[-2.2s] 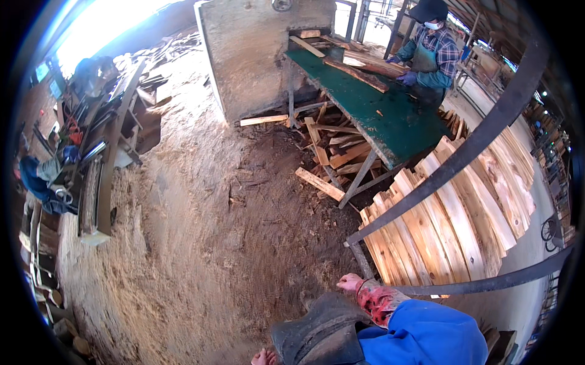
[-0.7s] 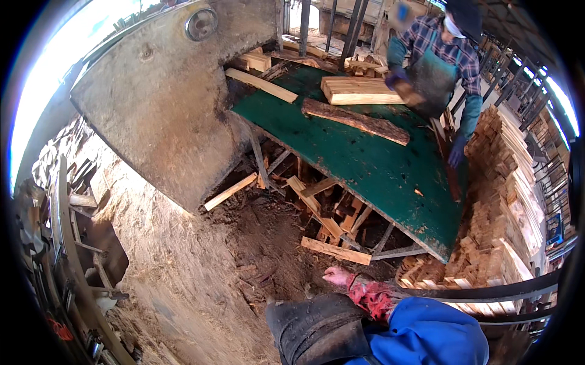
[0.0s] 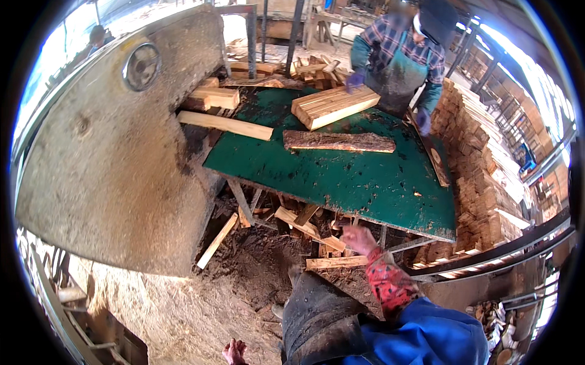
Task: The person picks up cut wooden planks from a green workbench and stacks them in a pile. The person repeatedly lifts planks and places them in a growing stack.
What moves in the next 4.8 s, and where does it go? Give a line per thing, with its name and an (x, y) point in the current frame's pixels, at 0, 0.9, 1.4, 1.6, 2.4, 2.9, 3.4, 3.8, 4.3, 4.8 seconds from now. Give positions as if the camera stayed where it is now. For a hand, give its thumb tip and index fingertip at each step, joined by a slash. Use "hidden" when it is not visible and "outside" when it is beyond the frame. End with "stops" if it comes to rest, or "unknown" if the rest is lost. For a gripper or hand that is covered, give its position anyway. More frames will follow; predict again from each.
bark-covered wood slab: (339, 141) (347, 170) (338, 211) (331, 213) (267, 150) (233, 149) (256, 153) (259, 176) stops
thin pale plank: (225, 125) (225, 125) (231, 131) (229, 136) (242, 153) (225, 154) (240, 154) (249, 165) stops
pair of knotted wood slabs: (430, 151) (430, 151) (430, 151) (430, 151) (430, 151) (430, 151) (430, 151) (430, 151) (375, 213) (400, 221)
left hand: (234, 338)/(235, 340) (204, 204)/(210, 208) (205, 131)/(209, 136) (209, 129)/(212, 134) (239, 162)/(241, 166) (236, 162)/(239, 166) (234, 160)/(236, 169) stops
right hand: (341, 239)/(344, 232) (357, 182)/(353, 166) (333, 233)/(347, 216) (325, 236)/(341, 220) (279, 174)/(288, 162) (245, 162)/(250, 154) (255, 166)/(260, 157) (333, 196)/(343, 193) (375, 194)/(405, 210) (384, 219)/(411, 228)

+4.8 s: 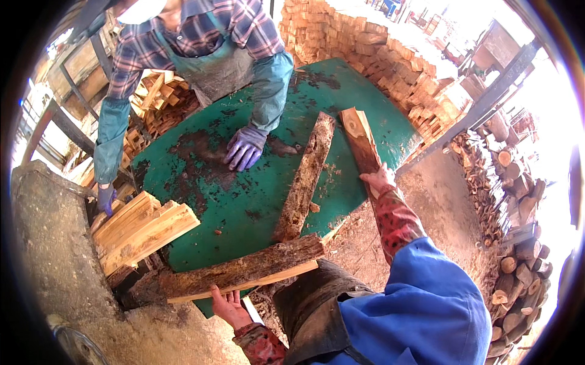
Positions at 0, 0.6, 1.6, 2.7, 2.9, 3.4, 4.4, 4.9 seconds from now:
bark-covered wood slab: (245, 269) (242, 269) (242, 281) (232, 286) (230, 289) (231, 286) hidden hidden
thin pale plank: (244, 285) (242, 287) (248, 297) (238, 299) (237, 301) (240, 299) (202, 317) (208, 314)
pair of knotted wood slabs: (368, 164) (374, 179) (221, 234) (208, 270) (204, 272) (202, 273) (222, 268) (228, 265)
orange-brown wood slab: hidden hidden (119, 285) (119, 285) (119, 285) (123, 290) (224, 297) (241, 290)
left hand: (210, 287)/(216, 285) (215, 287)/(218, 288) (233, 295)/(234, 293) (231, 294)/(232, 292) (230, 293)/(231, 291) (232, 293)/(233, 291) (223, 309)/(227, 298) (222, 303)/(224, 299)
right hand: (361, 179)/(384, 164) (370, 188)/(376, 187) (269, 252)/(252, 218) (191, 254)/(183, 237) (174, 254)/(165, 234) (166, 260)/(163, 249) (316, 264)/(314, 254) (322, 246)/(323, 237)

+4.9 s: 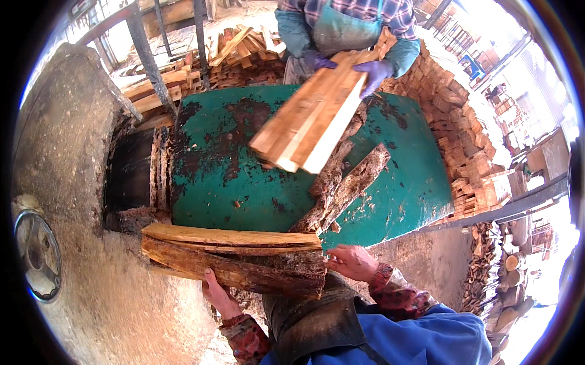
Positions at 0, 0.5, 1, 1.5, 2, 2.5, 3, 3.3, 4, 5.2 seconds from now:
pair of knotted wood slabs: (233, 240) (233, 238) (228, 236) (228, 237) (230, 235) (231, 236) (245, 236) (245, 240) (244, 242) (225, 240)
orange-brown wood slab: (233, 269) (232, 268) (206, 272) (203, 281) (207, 274) (207, 273) (202, 273) (222, 273) (208, 274) (176, 287)
narrow crooked bark strip: (336, 162) (336, 162) (338, 143) (301, 138) (298, 139) (290, 171) (199, 251) (226, 259) (210, 254) (198, 258)
rough speckled bark slab: (345, 192) (345, 192) (345, 192) (345, 192) (345, 192) (345, 192) (345, 192) (345, 192) (321, 171) (207, 231)
left hand: (205, 271)/(207, 268) (209, 270)/(211, 268) (217, 266)/(215, 263) (218, 265)/(214, 262) (216, 264)/(216, 264) (213, 267)/(215, 266) (208, 275)/(211, 268) (208, 273)/(212, 271) (212, 272)/(209, 272) (230, 271)/(225, 270)
right hand: (328, 265)/(332, 257) (328, 193)/(336, 175) (315, 167)/(331, 146) (302, 183)/(315, 155) (309, 181)/(312, 158) (330, 213)/(320, 188) (279, 287)/(259, 269) (328, 224)/(334, 210) (311, 151)/(340, 129) (225, 233)/(209, 211)

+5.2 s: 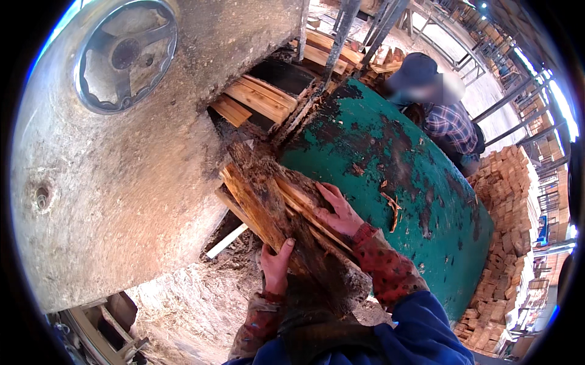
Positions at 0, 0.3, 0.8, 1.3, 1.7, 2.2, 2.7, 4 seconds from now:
thin pale plank: (242, 215) (246, 230) (247, 228) (244, 229) stops
pair of knotted wood slabs: (309, 214) (318, 223) (313, 218) (312, 217) (322, 220) hidden hidden hidden
rough speckled bark slab: (306, 196) (303, 198) hidden hidden hidden (320, 210) (324, 214) (319, 213)
wide tapered pale plank: (230, 109) (230, 109) (240, 116) (256, 115) (274, 140) (316, 234) (303, 234) (305, 234)
dark bark slab and plank pair: hidden hidden hidden hidden (418, 201) (418, 201) (418, 201) (361, 211)
left hand: (290, 241)/(281, 235) (297, 249)/(288, 242) (305, 248)/(293, 240) (303, 248)/(292, 242) (298, 247)/(288, 241) (288, 246)/(281, 238) (279, 245)/(273, 239) (285, 246)/(279, 239)
right hand: (317, 210)/(318, 182) (315, 215)/(313, 188) (252, 144)/(250, 123) (268, 132)/(262, 121) (331, 167)/(325, 153) (369, 278)/(367, 262) (409, 222)/(412, 194) (393, 251)/(396, 235)

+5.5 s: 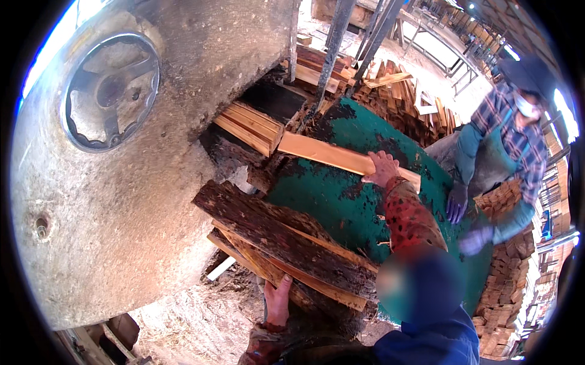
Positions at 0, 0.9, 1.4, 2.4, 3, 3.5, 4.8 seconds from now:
thin pale plank: (239, 255) (239, 257) (236, 250) (248, 247) hidden hidden hidden
wide tapered pale plank: (297, 274) (297, 276) (294, 267) (278, 297) hidden hidden hidden
dark bark slab and plank pair: (288, 242) (293, 249) (296, 246) (291, 281) (282, 301) (326, 337) outside
long smooth pale plank: (349, 160) (322, 237) (320, 238) (317, 294) (313, 320) (361, 359) outside
left hand: (287, 276)/(281, 268) (280, 274)/(281, 267) (278, 270)/(283, 262) (258, 290)/(268, 282) (251, 308)/(264, 298) (278, 335)/(294, 322) outside
right hand: (364, 183)/(369, 156) (340, 248)/(333, 229) (341, 241)/(339, 234) (324, 305)/(323, 289) (302, 338)/(310, 312) outside/(347, 354) outside

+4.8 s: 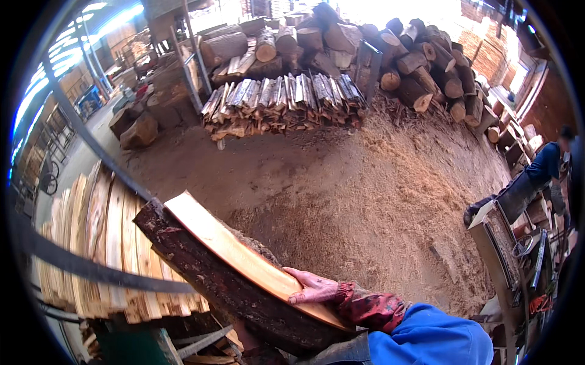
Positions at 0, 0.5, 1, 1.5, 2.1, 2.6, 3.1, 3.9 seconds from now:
thin pale plank: hidden hidden (226, 121) (231, 96) (229, 93) (207, 83) hidden hidden
orange-brown wood slab: hidden (236, 180) (236, 121) (239, 97) (235, 95) (211, 85) (208, 95) hidden
wide tapered pale plank: hidden hidden (248, 132) (247, 101) (241, 96) (215, 88) hidden hidden
dark bark slab and plank pair: (224, 278) (253, 172) (255, 120) (255, 94) (248, 92) (222, 85) (214, 95) (218, 95)
long smooth pale plank: (254, 263) (275, 163) (269, 113) (264, 90) (256, 88) (229, 83) (225, 102) (227, 105)
left hand: (235, 313)/(239, 299) (253, 205)/(253, 202) (246, 137)/(248, 138) (242, 102)/(244, 106) (235, 94)/(239, 99) (210, 83)/(210, 89) (215, 105)/(206, 100) (217, 109)/(210, 101)
right hand: (289, 303)/(281, 269) (295, 183)/(292, 176) (277, 124)/(278, 126) (268, 98)/(269, 106) (258, 93)/(260, 101) (228, 90)/(228, 96) (216, 114)/(223, 106) (219, 115)/(224, 113)

